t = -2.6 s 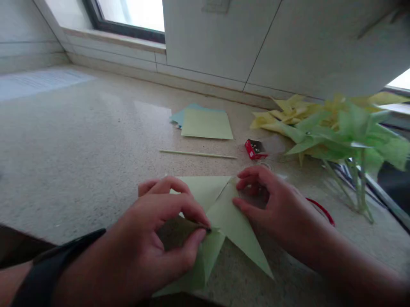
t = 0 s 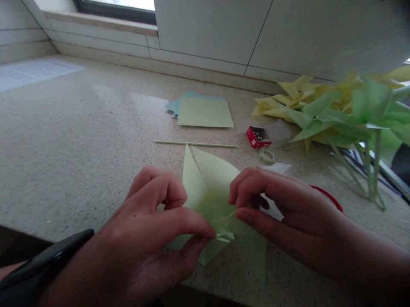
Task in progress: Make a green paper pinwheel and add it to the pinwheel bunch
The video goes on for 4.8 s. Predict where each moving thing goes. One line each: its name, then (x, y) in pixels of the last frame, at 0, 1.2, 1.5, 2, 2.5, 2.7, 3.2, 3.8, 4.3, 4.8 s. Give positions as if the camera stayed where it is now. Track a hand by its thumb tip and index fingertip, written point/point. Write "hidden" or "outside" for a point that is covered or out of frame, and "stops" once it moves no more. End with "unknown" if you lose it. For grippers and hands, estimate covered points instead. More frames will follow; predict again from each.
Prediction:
light green paper pinwheel head: (217, 209) (213, 204) (212, 203) (210, 203) (211, 204) (212, 205) (220, 201) (231, 183) (222, 185) (217, 193)
left hand: (191, 230)/(210, 237) (194, 227)/(210, 233) (192, 226)/(208, 234) (194, 226)/(208, 232) (196, 228)/(208, 229) (198, 230)/(204, 235) (191, 220)/(188, 235) (225, 202)/(222, 220) (212, 199)/(206, 209) (209, 206)/(206, 213)
right hand: (237, 214)/(240, 214) (231, 231)/(235, 231) (229, 234)/(234, 231) (229, 235)/(232, 232) (231, 235)/(233, 230) (226, 242)/(224, 221) (232, 209)/(234, 200) (229, 195)/(235, 185) (230, 199)/(229, 191) (229, 207)/(240, 195)

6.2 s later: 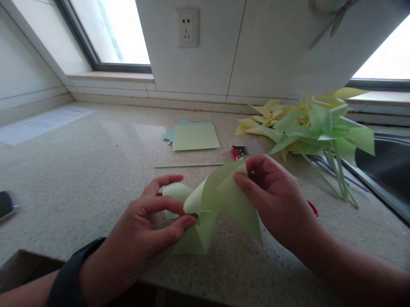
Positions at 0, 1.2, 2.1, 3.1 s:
light green paper pinwheel head: (208, 209) (201, 217) (206, 218) (202, 217)
left hand: (194, 219)/(187, 225) (187, 222)/(178, 226) (188, 227)/(180, 229) (189, 229)/(182, 231)
right hand: (231, 173)/(240, 176) (235, 216)/(228, 214) (234, 197)/(220, 203) (229, 201)/(222, 211)

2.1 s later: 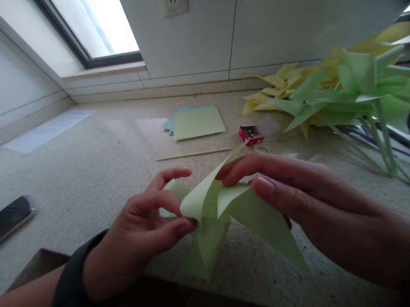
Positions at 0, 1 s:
right hand: (245, 186)/(227, 194) (239, 191)/(231, 203)

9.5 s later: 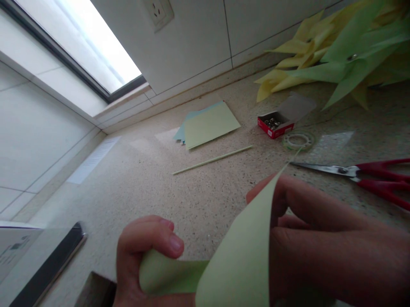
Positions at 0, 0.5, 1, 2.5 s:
light green paper pinwheel head: hidden hidden (230, 260) (226, 221)

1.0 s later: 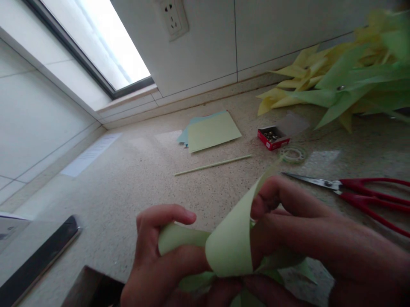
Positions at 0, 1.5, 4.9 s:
light green paper pinwheel head: (231, 252) (228, 219) hidden
right hand: (256, 267)/(246, 274) (247, 228)/(239, 219) unknown

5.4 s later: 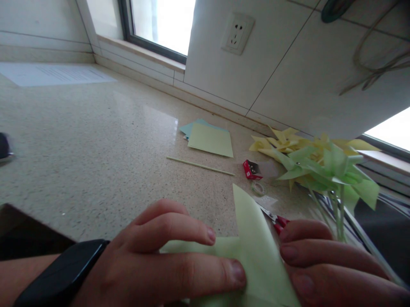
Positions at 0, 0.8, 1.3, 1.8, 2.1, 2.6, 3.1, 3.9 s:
light green paper pinwheel head: hidden (215, 228) (220, 222) (225, 232) (227, 222) (249, 195) (257, 257) outside

